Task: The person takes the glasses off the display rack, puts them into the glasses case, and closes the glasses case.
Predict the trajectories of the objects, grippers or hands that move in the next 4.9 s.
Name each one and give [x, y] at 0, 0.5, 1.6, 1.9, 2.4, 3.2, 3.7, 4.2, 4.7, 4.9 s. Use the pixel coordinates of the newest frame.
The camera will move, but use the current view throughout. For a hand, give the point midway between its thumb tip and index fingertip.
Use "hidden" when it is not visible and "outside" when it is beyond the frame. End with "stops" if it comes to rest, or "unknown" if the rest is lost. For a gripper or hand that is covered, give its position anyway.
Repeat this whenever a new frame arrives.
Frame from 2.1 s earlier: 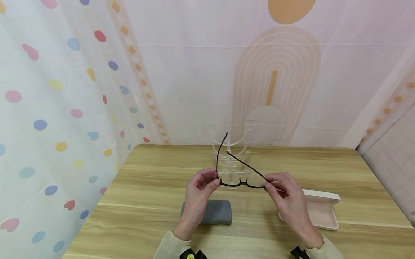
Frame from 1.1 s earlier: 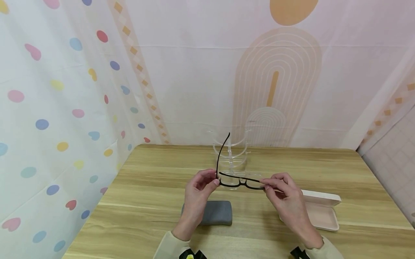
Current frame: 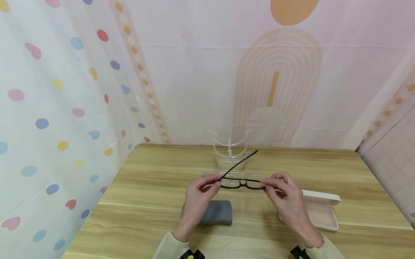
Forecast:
black-framed eyeglasses: [243, 183] [243, 184] [246, 185] [252, 186] [262, 187] [278, 192] [289, 196] [297, 200] [304, 204] [306, 205]
left hand: [212, 179] [213, 181] [216, 182] [220, 183] [228, 183] [243, 184] [253, 189] [261, 193] [268, 197] [270, 198]
right hand: [253, 183] [253, 183] [257, 183] [263, 183] [274, 185] [294, 189] [304, 192] [311, 195] [317, 199] [319, 200]

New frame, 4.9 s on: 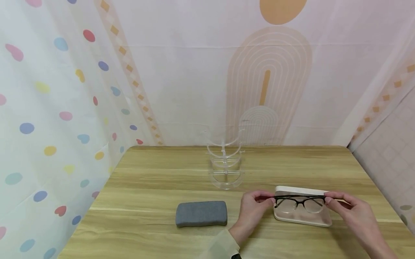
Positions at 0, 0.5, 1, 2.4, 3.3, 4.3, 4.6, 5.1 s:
left hand: [265, 197] [265, 198] [267, 200] [266, 200] [264, 199] [270, 189] stops

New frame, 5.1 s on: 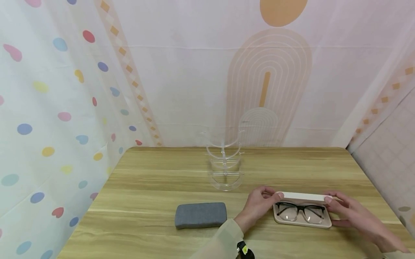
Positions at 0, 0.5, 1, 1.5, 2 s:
left hand: [269, 193] [269, 198] [269, 205] [269, 207] [270, 208]
right hand: [312, 197] [314, 203] [314, 209] stops

